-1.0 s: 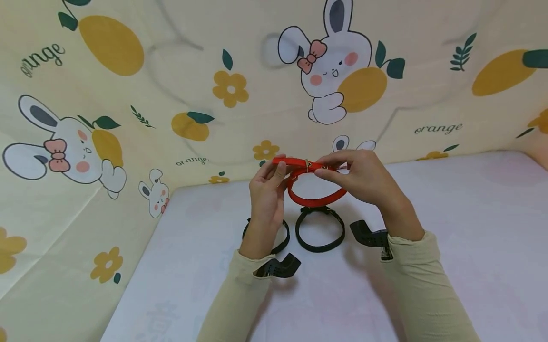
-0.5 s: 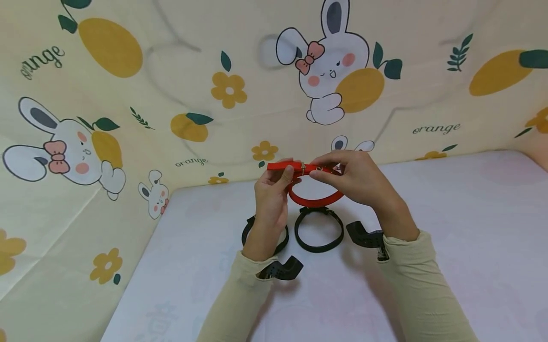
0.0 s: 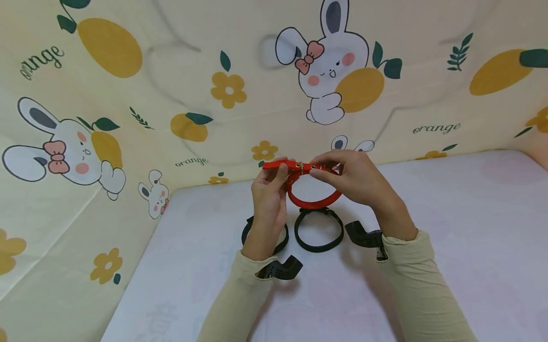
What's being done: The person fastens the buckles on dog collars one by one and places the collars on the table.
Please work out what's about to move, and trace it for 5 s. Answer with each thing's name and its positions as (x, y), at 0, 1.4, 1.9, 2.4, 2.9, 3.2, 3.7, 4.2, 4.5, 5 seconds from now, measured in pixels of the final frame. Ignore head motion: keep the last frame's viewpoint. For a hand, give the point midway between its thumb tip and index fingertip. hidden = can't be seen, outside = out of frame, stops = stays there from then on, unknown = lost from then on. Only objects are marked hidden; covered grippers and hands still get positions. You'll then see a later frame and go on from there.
red dog collar: (313, 187) (312, 183) (313, 180) (318, 174) (316, 170) (305, 178) (305, 190) (305, 184) stops
left hand: (290, 159) (305, 164) (303, 165) (303, 165) (294, 162) (296, 162) (306, 169) stops
right hand: (316, 171) (321, 163) (320, 163) (330, 154) (335, 155) (329, 155) (318, 161) (323, 165) (321, 170) (316, 169)

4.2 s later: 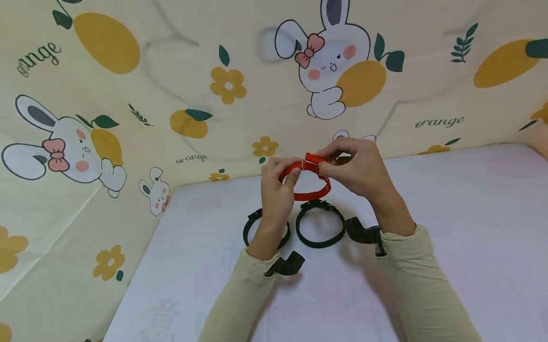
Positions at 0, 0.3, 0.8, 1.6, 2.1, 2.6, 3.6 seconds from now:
red dog collar: (306, 180) (302, 180) (305, 179) (311, 177) (310, 177) (313, 174) (317, 169)
left hand: (307, 164) (306, 164) (310, 164) (297, 156) (289, 155) stops
right hand: (324, 160) (322, 166) (317, 164) (315, 163) (316, 159) (323, 154) (340, 165)

